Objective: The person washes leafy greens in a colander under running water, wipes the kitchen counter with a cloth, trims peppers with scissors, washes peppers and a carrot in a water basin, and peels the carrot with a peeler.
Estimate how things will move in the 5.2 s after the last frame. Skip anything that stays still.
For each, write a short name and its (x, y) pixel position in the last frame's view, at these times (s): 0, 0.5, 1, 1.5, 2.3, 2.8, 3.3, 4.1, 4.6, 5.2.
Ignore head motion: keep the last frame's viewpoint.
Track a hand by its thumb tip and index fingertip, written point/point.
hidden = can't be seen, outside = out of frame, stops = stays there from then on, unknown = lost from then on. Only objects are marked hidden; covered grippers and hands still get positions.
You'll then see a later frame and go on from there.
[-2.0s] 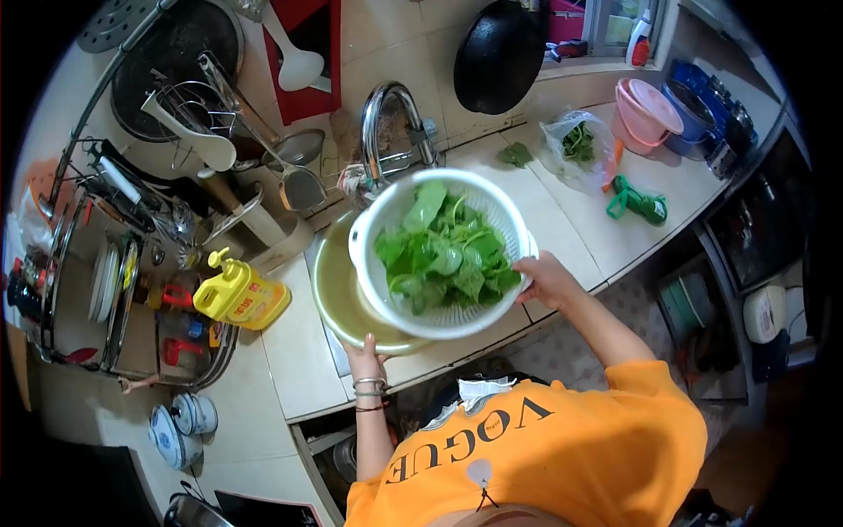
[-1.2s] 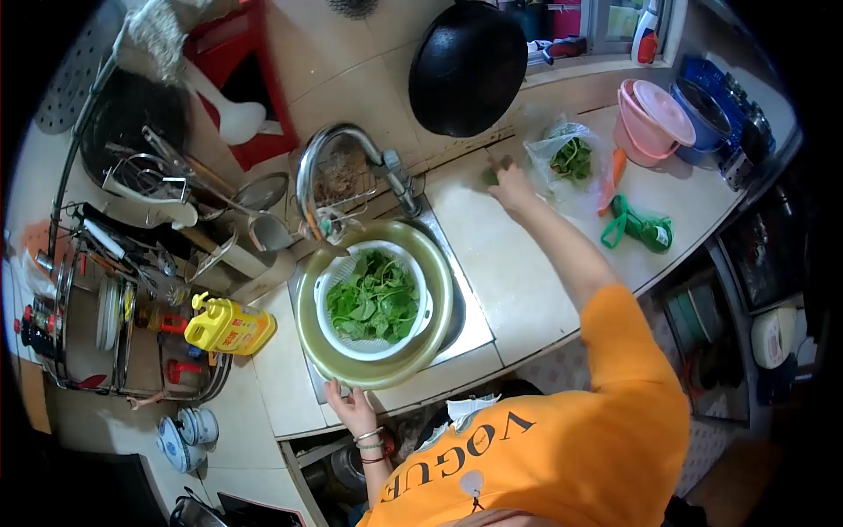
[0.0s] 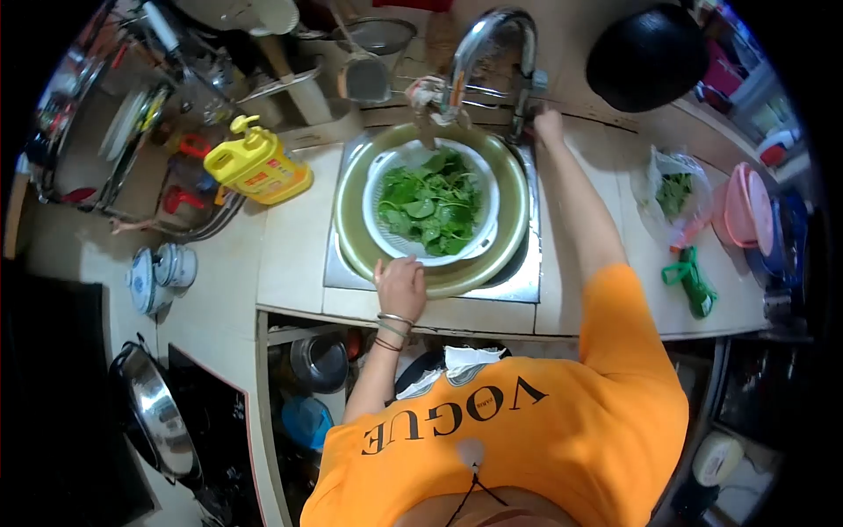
bunch of leafy greens: (429, 204) (429, 204) (429, 204) (429, 204) (418, 223) (414, 224) (414, 220) (411, 228) (415, 219) (425, 222)
left hand: (422, 272)/(421, 268) (448, 298)/(452, 276) (440, 281)/(452, 255) (449, 295)/(453, 273) (415, 263)/(412, 260) (415, 261)/(410, 259) (416, 262)/(410, 240) (414, 263)/(392, 222) (412, 265)/(394, 226) (419, 264)/(409, 236)
right hand: (536, 104)/(529, 111) (644, 291)/(663, 296) (597, 177)/(612, 163) (533, 183)/(525, 173) (437, 232)/(439, 205) (432, 231)/(436, 203) (435, 256)/(422, 230) (439, 248)/(432, 211) (432, 204)/(436, 171) (446, 206)/(456, 181)

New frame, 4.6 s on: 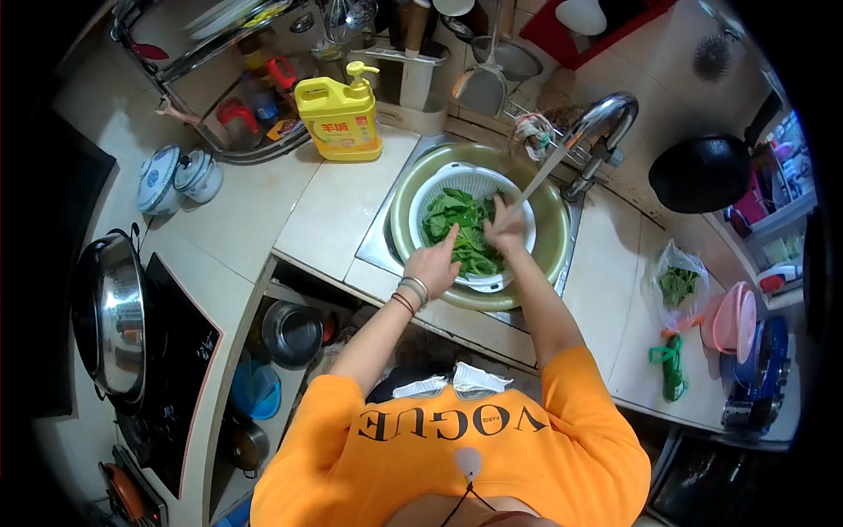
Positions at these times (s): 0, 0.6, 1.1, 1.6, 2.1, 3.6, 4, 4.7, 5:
left hand: (455, 267)/(453, 226) (459, 269)/(459, 240) (457, 267)/(453, 256) (457, 246)/(441, 228) (435, 244)/(422, 210) (431, 244)/(427, 220) stops
right hand: (481, 222)/(495, 196) (493, 229)/(507, 212) (467, 237)/(486, 215) (476, 251)/(480, 219) (492, 262)/(490, 235) (492, 260)/(491, 239) (490, 258)/(495, 249) (486, 248)/(492, 217) (456, 255)/(454, 232)

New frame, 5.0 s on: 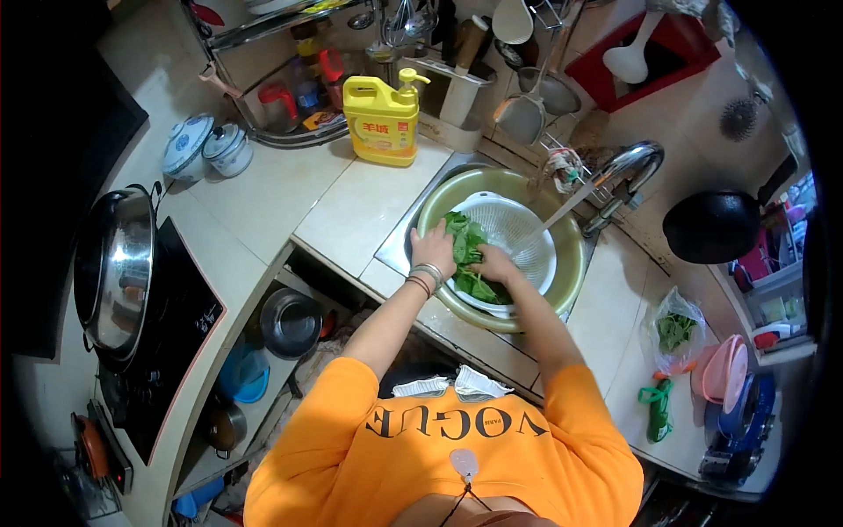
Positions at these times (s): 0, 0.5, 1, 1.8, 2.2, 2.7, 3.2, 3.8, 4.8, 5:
bunch of leafy greens: (474, 258) (479, 251) (490, 252) (488, 254) (488, 259) (495, 248) (490, 254) stops
patterned cleaning cloth: (562, 167) (562, 167) (562, 167) (562, 167) (562, 167) (562, 167) (562, 167) (556, 175) (354, 408) (311, 449)
left hand: (446, 257)/(447, 238) (447, 252)/(450, 221) (454, 254)/(449, 222) (451, 256)/(449, 224) (453, 255)/(449, 226) (451, 249)/(448, 227) (444, 246)/(450, 221) (374, 331)/(372, 316) (316, 499)/(316, 494) (257, 494)/(256, 484)
right hand: (470, 271)/(471, 250) (480, 280)/(476, 244) (496, 251)/(497, 230) (494, 267)/(482, 252) (505, 277)/(494, 251) (496, 270)/(486, 245) (525, 260)/(523, 251) (569, 186)/(562, 187) (507, 390)/(493, 372) (313, 423)/(303, 421)

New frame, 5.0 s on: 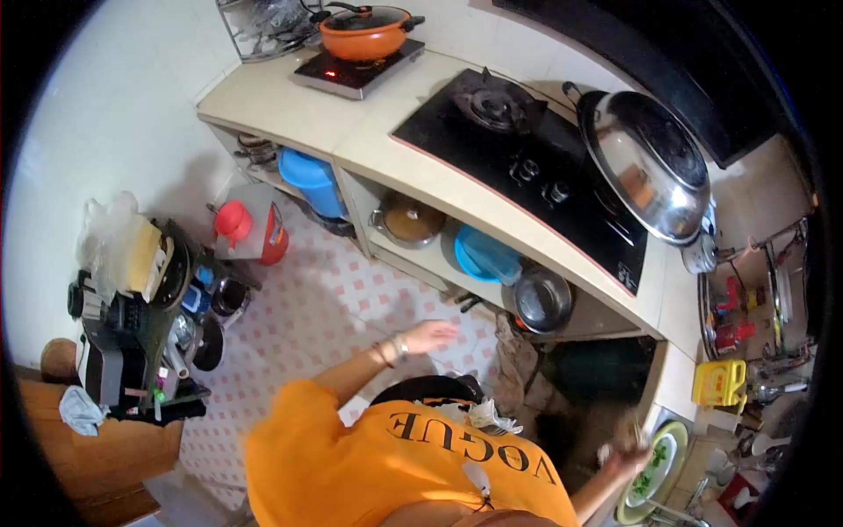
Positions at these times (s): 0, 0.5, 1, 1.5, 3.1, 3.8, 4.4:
patterned cleaning cloth: (624, 444) (425, 120) outside outside hidden (404, 102) (424, 92)
left hand: (451, 340)/(458, 334) (430, 133)/(425, 114) (322, 134)/(324, 123) stops
right hand: (652, 445)/(644, 434) (431, 128)/(430, 126) outside outside outside (407, 107)/(411, 105) (423, 97)/(432, 94)

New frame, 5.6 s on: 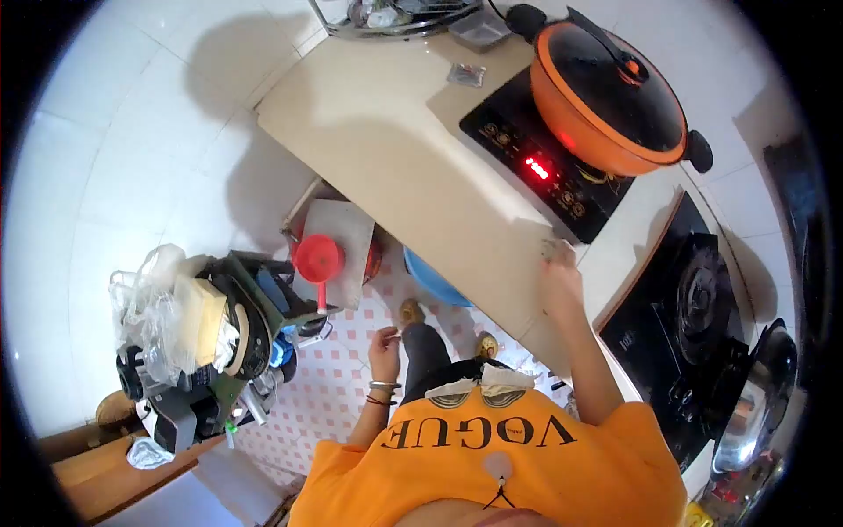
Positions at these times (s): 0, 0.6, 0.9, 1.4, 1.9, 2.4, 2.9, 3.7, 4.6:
patterned cleaning cloth: (553, 250) (387, 81) (413, 187) (374, 69) (344, 178) (537, 278) (591, 342) (582, 360) (719, 354)
left hand: (395, 338)/(395, 329) (327, 274)/(331, 270) (324, 269)/(327, 268) (340, 268)/(343, 263) (339, 293)/(342, 287) (356, 263)/(357, 263) (355, 266)/(357, 261) (540, 378)/(549, 369) (565, 344)/(573, 338)
right hand: (542, 267)/(550, 250) (393, 99)/(401, 95) (422, 191)/(419, 185) (373, 77)/(374, 71) (352, 193)/(349, 190) (531, 286)/(537, 276) (592, 356)/(598, 344) (595, 380)/(602, 372) (717, 353)/(715, 353)

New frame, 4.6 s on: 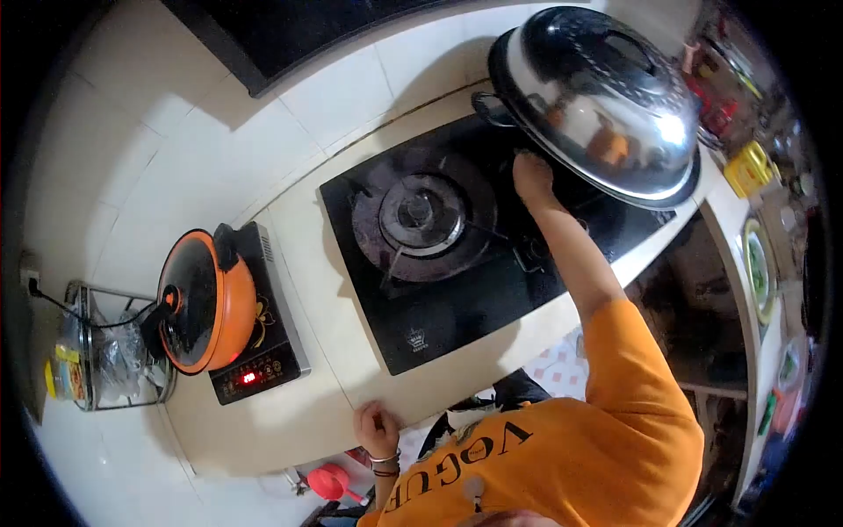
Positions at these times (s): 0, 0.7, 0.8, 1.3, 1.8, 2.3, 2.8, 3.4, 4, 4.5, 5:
patterned cleaning cloth: (523, 155) (399, 125) (364, 145) (312, 210) (360, 332) (644, 223) (662, 206) (713, 223) (805, 251) (802, 260) (802, 260)
left hand: (381, 412)/(378, 404) (380, 411)/(373, 405) (381, 412)/(374, 406) (382, 412)/(375, 405) (368, 421)/(368, 414) (476, 385)/(480, 381) (662, 318)/(665, 316) (737, 234)/(737, 206) (760, 285)/(764, 276) (749, 277)/(753, 262) (744, 294)/(751, 281)
right hand: (518, 161)/(520, 162) (394, 131)/(397, 128) (361, 149)/(364, 144) (305, 208)/(303, 200) (370, 389)/(366, 377) (642, 250)/(648, 243) (681, 227)/(682, 222) (746, 221)/(745, 218) unknown

